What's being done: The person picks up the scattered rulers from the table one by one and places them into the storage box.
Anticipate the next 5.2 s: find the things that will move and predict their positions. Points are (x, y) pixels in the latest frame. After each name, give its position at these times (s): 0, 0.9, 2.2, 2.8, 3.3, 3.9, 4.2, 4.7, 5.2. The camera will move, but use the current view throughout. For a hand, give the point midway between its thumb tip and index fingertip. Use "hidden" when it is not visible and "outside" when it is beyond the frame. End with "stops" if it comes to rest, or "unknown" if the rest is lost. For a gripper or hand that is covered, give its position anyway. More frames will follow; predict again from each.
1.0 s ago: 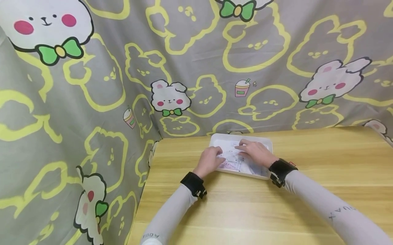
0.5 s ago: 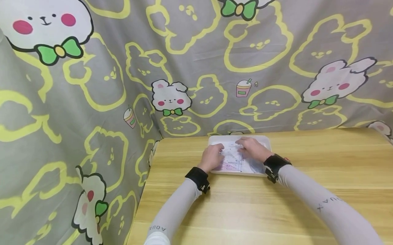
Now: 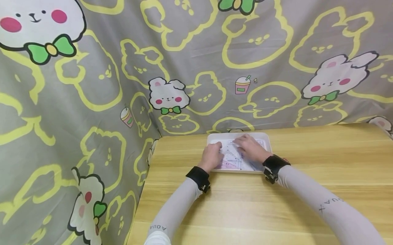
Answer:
transparent set square: hidden hidden hidden hidden outside (242, 237) (241, 228) (233, 200) (226, 190)
left hand: (226, 151) (220, 152) (244, 237) outside outside (251, 244) (245, 226) (234, 200) (228, 187)
right hand: (240, 145) (239, 149) outside outside unknown

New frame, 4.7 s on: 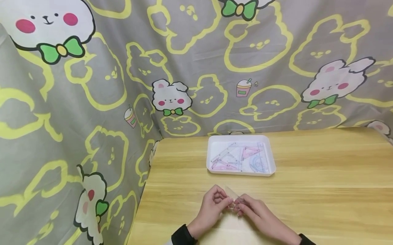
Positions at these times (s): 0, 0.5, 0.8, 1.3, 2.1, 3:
transparent set square: (233, 200) (227, 190) (228, 192) (224, 179) (222, 161) (224, 151)
left hand: (234, 200) (228, 187) (230, 181) (231, 173) (225, 158) (223, 148)
right hand: (242, 207) (235, 191) (236, 180) (235, 169) (232, 154) (233, 144)

